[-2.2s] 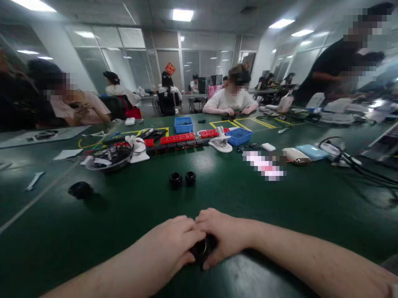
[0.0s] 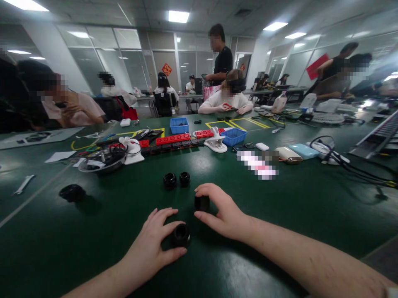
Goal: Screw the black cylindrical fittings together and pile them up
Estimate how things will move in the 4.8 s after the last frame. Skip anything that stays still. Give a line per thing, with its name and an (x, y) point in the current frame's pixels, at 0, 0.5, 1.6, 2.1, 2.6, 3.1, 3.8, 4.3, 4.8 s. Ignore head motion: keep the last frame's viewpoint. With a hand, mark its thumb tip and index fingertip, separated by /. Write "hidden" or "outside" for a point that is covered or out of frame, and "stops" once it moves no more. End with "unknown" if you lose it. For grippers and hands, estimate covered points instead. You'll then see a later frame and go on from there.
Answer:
black cylindrical fitting: (181, 235) (177, 229) (180, 229) (179, 229) (180, 229) (176, 231) (122, 190) (104, 190) (101, 191)
black ring nut: (201, 203) (198, 208) (203, 216) (203, 216) (202, 217) stops
left hand: (182, 246)/(185, 225) (181, 238)/(180, 222) (180, 241)/(178, 220) (180, 239)/(179, 223) (181, 240)/(180, 223) (178, 242)/(173, 231) (132, 192)/(117, 195) (104, 196)/(98, 195) (112, 192)/(95, 204)
right hand: (198, 213)/(196, 198) (195, 219)/(205, 217) (198, 226)/(194, 213) (198, 226)/(194, 215) (199, 227)/(194, 214) stops

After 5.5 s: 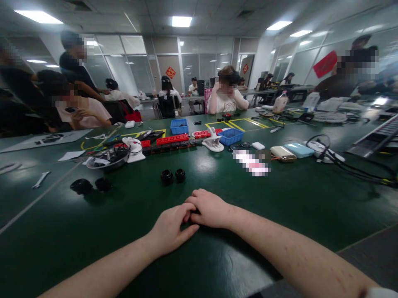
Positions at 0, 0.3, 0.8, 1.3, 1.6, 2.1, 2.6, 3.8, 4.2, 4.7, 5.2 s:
black ring nut: (194, 212) (192, 208) (197, 208) (205, 194) (204, 194) (203, 195) (202, 196) stops
black ring nut: hidden hidden (196, 214) (198, 215) (196, 214) (172, 204) (156, 198) (130, 190) (124, 190) (117, 190) (106, 184)
left hand: (192, 224)/(194, 212) (187, 214)/(189, 195) (191, 221)/(188, 189) (207, 219)/(209, 203) (200, 218)/(207, 201) (176, 207)/(178, 200) (159, 202)/(160, 192) (135, 192)/(134, 184) (130, 189)/(128, 184) (124, 190)/(122, 183) (113, 181)/(112, 179)
right hand: (189, 217)/(189, 211) (190, 217)/(186, 203) (202, 229)/(186, 193) (208, 197)/(200, 190) (206, 197)/(200, 191) (202, 201)/(200, 194) (201, 202)/(199, 194) (200, 202)/(197, 194) stops

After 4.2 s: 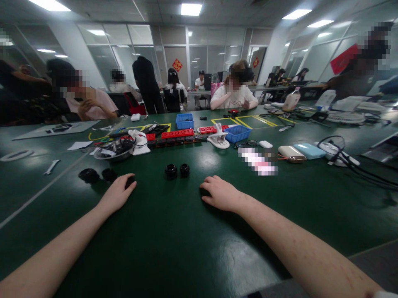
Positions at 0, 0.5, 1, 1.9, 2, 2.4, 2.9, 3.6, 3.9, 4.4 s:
black cylindrical fitting: (109, 175) (109, 175) (113, 179) (103, 170) (106, 171) (106, 170) stops
black ring nut: (130, 181) (123, 181) (113, 174) (103, 166) (105, 168) stops
left hand: (135, 181)/(134, 175) (130, 181)/(128, 175) (119, 172)/(118, 170) (112, 168)/(104, 159) (114, 170)/(105, 162) (114, 169)/(105, 163) (113, 169)/(105, 167) (116, 167)/(101, 161) (136, 171)/(124, 154) (174, 172)/(164, 152)

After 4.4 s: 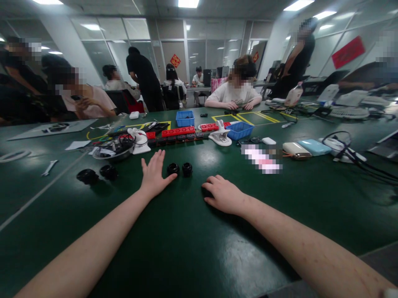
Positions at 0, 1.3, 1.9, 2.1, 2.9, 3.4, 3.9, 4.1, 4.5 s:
black ring nut: (207, 193) (207, 194) (206, 192) (205, 192) (178, 227) (181, 233) (185, 229) (185, 232) (188, 222)
black cylindrical fitting: (173, 170) (148, 207) (173, 235) (183, 237) (188, 239) (184, 240) (187, 240) (186, 242) (188, 237)
left hand: (176, 171)/(165, 151) (155, 205)/(158, 200) (184, 247)/(185, 228) (197, 257)/(193, 227) (202, 246)/(209, 221) (197, 254)/(204, 213) (191, 244)/(202, 216) (190, 245)/(201, 217) (193, 254)/(200, 215)
right hand: (205, 199)/(203, 188) (204, 200)/(201, 188) (203, 199)/(200, 188) (202, 199)/(199, 188) (173, 229)/(171, 225) (175, 237)/(179, 235) (176, 237)/(179, 231) (176, 242)/(179, 233) (177, 236)/(182, 217)

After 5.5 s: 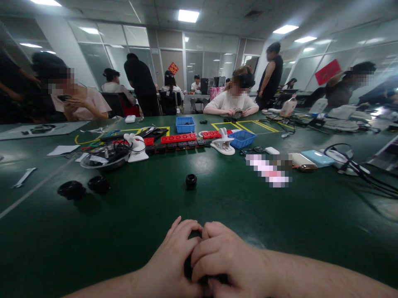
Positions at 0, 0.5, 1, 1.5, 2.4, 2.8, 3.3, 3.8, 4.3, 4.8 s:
black ring nut: (210, 268) (209, 267) (208, 265) (208, 263) (208, 259) (206, 271) (208, 267) (209, 262) hidden hidden
black cylindrical fitting: (192, 267) (193, 263) (196, 266) (190, 268) (197, 261) (192, 266) (188, 265) (197, 263) (190, 265) (192, 267)
left hand: (204, 286)/(210, 252) (200, 285)/(207, 249) (206, 287)/(211, 241) (205, 287)/(211, 245) (204, 283)/(208, 241) (200, 278)/(209, 241) (201, 281)/(210, 239) (207, 282)/(211, 239) (206, 280)/(209, 244) (200, 273)/(209, 244)
right hand: (209, 287)/(197, 289) outside/(208, 297) (195, 289)/(195, 258) (208, 291)/(196, 287) (194, 294)/(193, 249) (210, 286)/(194, 276) outside (195, 290)/(193, 252) (212, 287)/(197, 284) outside

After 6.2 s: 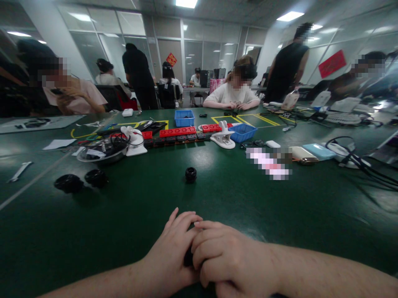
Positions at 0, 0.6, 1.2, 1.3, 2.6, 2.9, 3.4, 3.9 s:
black ring nut: hidden (209, 252) hidden hidden hidden hidden (215, 255) (213, 262)
black cylindrical fitting: (189, 257) (198, 254) (189, 257) (189, 257) (193, 257) (191, 258) (199, 256) (196, 258)
left hand: (201, 273)/(209, 233) (210, 274)/(210, 230) (202, 268)/(209, 232) (207, 271)/(209, 233) (203, 270)/(210, 236) (207, 271)/(209, 238) (207, 271)/(212, 232) (200, 268)/(213, 234)
right hand: (212, 285)/(208, 291) (193, 296)/(191, 237) (207, 278)/(194, 272) (212, 279)/(196, 278) (211, 275)/(198, 263) (215, 285)/(200, 283) (201, 278)/(194, 246) (209, 274)/(201, 260)

